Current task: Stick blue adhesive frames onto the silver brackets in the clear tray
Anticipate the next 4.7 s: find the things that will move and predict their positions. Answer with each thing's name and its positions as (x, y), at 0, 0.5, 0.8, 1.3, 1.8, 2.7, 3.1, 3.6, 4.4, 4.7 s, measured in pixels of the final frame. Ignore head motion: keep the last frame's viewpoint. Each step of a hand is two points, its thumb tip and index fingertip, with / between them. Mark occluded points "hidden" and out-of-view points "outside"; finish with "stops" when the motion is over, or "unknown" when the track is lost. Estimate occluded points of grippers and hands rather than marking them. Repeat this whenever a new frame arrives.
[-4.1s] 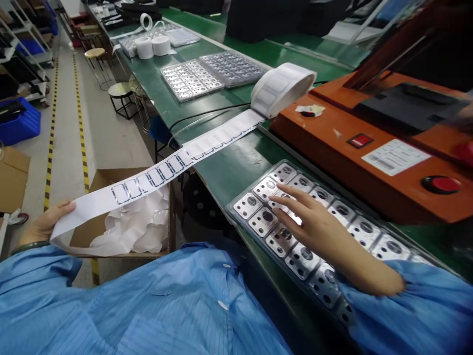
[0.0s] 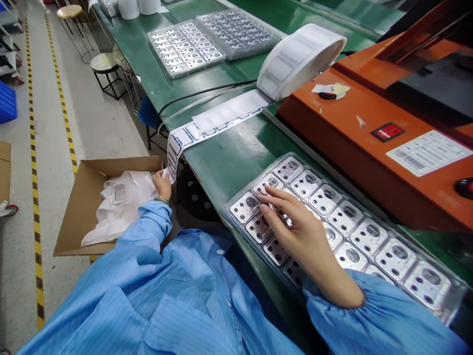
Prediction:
white backing strip with blue frames: (188, 134) (186, 134) (186, 133) (186, 131) (184, 131) (193, 127) (195, 127) (195, 131) (200, 120) (200, 120)
blue adhesive frame: hidden hidden hidden hidden hidden hidden hidden (188, 215) (241, 215) (278, 225)
left hand: (167, 171)/(162, 169) (149, 171)/(152, 170) (159, 170)/(157, 170) (146, 171)/(143, 171) (162, 199)/(151, 200) (161, 208)/(162, 211) (155, 222)/(155, 225) (180, 216)/(180, 212) (233, 216)/(240, 204) (262, 257)/(275, 216)
right hand: (264, 208)/(257, 198) (268, 211)/(261, 205) (270, 214)/(261, 209) (272, 221)/(262, 213) (268, 226)/(256, 218) (254, 233)/(244, 225) (253, 233)/(241, 226) (249, 241)/(242, 228) (274, 237)/(274, 244) (348, 253)/(353, 263)

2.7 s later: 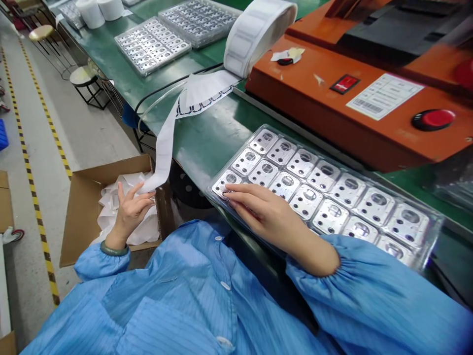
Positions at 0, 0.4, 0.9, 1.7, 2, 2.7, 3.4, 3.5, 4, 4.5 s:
white backing strip with blue frames: (171, 120) (173, 120) (170, 122) (173, 110) stops
blue adhesive frame: hidden hidden (171, 199) (217, 188) (249, 189) (370, 192) (290, 167) (287, 164) (272, 161) (272, 161)
left hand: (152, 202)/(153, 205) (148, 215)/(148, 218) (163, 201)/(163, 198) (209, 190)/(215, 179) (246, 225)/(249, 183) (249, 258)/(261, 258) (274, 171)/(262, 180) (271, 166)/(259, 174) (260, 160)/(256, 164) (258, 162)/(256, 165)
right hand: (234, 203)/(223, 198) (232, 203)/(221, 200) (227, 210)/(221, 200) (248, 202)/(249, 208) (312, 200)/(318, 208) (380, 205)/(385, 218) (307, 176)/(304, 185) (303, 169)/(299, 179) (280, 163)/(281, 173) (277, 166)/(281, 177)

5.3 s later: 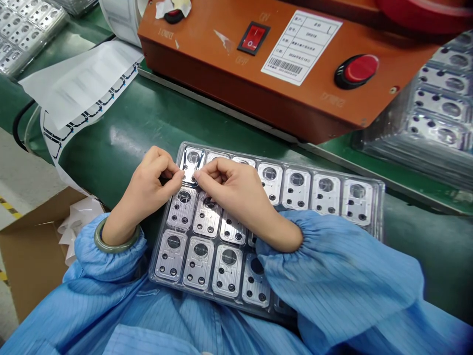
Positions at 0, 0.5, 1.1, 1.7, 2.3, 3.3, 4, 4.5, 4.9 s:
blue adhesive frame: (191, 167) (191, 167) (192, 167) (192, 166) (192, 166) (190, 166) (192, 171) (205, 176) (195, 189)
silver bracket: (192, 165) (192, 165) (192, 165) (192, 165) (192, 165) (190, 164) (191, 167) (204, 172) (194, 185)
left hand: (179, 173)/(176, 179) (179, 173)/(175, 178) (179, 174)/(175, 178) (179, 175)/(176, 179) (179, 177)/(176, 179) (180, 177)/(177, 178) (176, 189)/(178, 187) (179, 221)/(145, 184) (177, 215)/(183, 196)
right hand: (197, 173)/(205, 185) (197, 173)/(204, 185) (197, 174)/(203, 185) (200, 174)/(201, 185) (203, 176)/(202, 181) (195, 178)/(199, 176) (201, 190)/(211, 189) (211, 205)/(229, 201) (205, 215)/(220, 211)

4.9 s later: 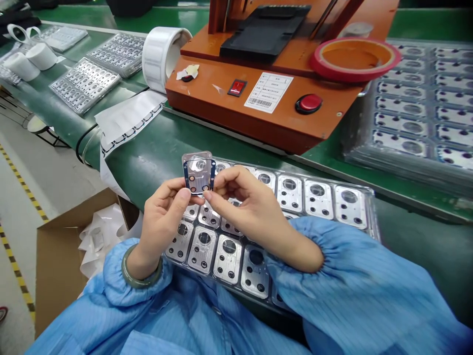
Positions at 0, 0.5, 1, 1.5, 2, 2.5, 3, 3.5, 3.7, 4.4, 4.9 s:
blue adhesive frame: (199, 176) (196, 181) (191, 189) (184, 196) (181, 200) (181, 203) (184, 208) (190, 214) (190, 218) (188, 208) (184, 196)
silver bracket: (199, 174) (196, 179) (190, 188) (184, 196) (181, 200) (181, 203) (183, 208) (189, 214) (190, 219) (188, 208) (184, 196)
left hand: (186, 191)/(191, 182) (187, 193)/(188, 192) (179, 193)/(181, 196) (172, 191)/(178, 197) (167, 190)/(172, 193) (165, 190)/(172, 195) (168, 194)/(172, 202) (175, 200)/(180, 205) (187, 204)/(188, 209) (176, 196)/(181, 192) (170, 188)/(173, 182)
right hand: (206, 194)/(216, 190) (202, 199)/(211, 196) (200, 206)/(209, 203) (197, 211)/(204, 208) (196, 214)/(197, 213) (211, 203)/(203, 198) (194, 212)/(205, 226) (193, 214)/(209, 224) (194, 219)/(208, 227) (194, 206)/(204, 219) (196, 210)/(205, 217)

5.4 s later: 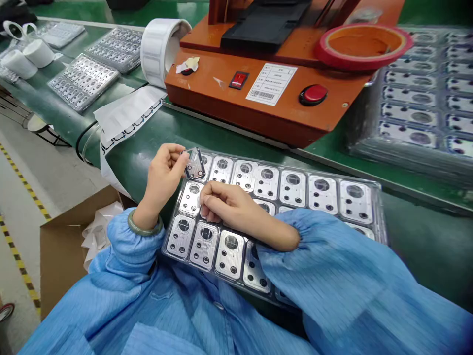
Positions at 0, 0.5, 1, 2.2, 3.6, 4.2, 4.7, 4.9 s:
white backing strip with blue frames: (107, 140) (107, 140) (109, 142) (101, 155) (133, 153) (124, 158) (129, 146) (129, 146)
blue adhesive frame: (194, 165) (204, 165) stops
silver bracket: (194, 164) (204, 165) stops
blue adhesive frame: hidden hidden hidden (90, 213) (127, 218) (159, 201) (194, 207) (204, 202)
left hand: (189, 155)/(185, 153) (166, 168)/(156, 149) (134, 196)/(110, 193) (81, 228)/(83, 222) (128, 238)/(133, 230) (92, 222)/(83, 210) (201, 212)/(197, 203) (207, 207)/(206, 202)
right hand: (203, 199)/(204, 207) (201, 205)/(200, 210) (197, 202)/(198, 208) (184, 210)/(192, 212) (131, 233)/(134, 235) (160, 200)/(173, 210) (199, 194)/(205, 204) (211, 195)/(214, 205)

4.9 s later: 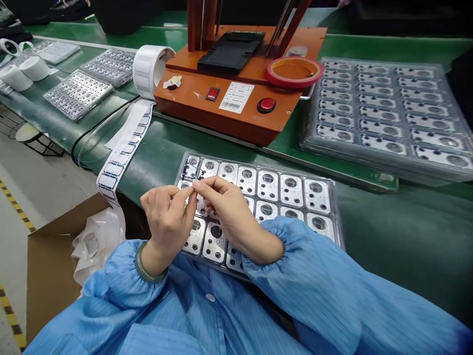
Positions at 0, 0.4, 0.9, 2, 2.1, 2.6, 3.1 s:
blue adhesive frame: (189, 187) (188, 185) (181, 176) (211, 171) stops
left hand: (192, 193)/(190, 188) (192, 191)/(192, 186) (175, 184)/(176, 183) (203, 170)/(203, 173) (203, 170)/(203, 175) stops
right hand: (193, 179)/(197, 190) (194, 181)/(197, 191) (198, 180)/(204, 184) (217, 175)/(219, 184) stops

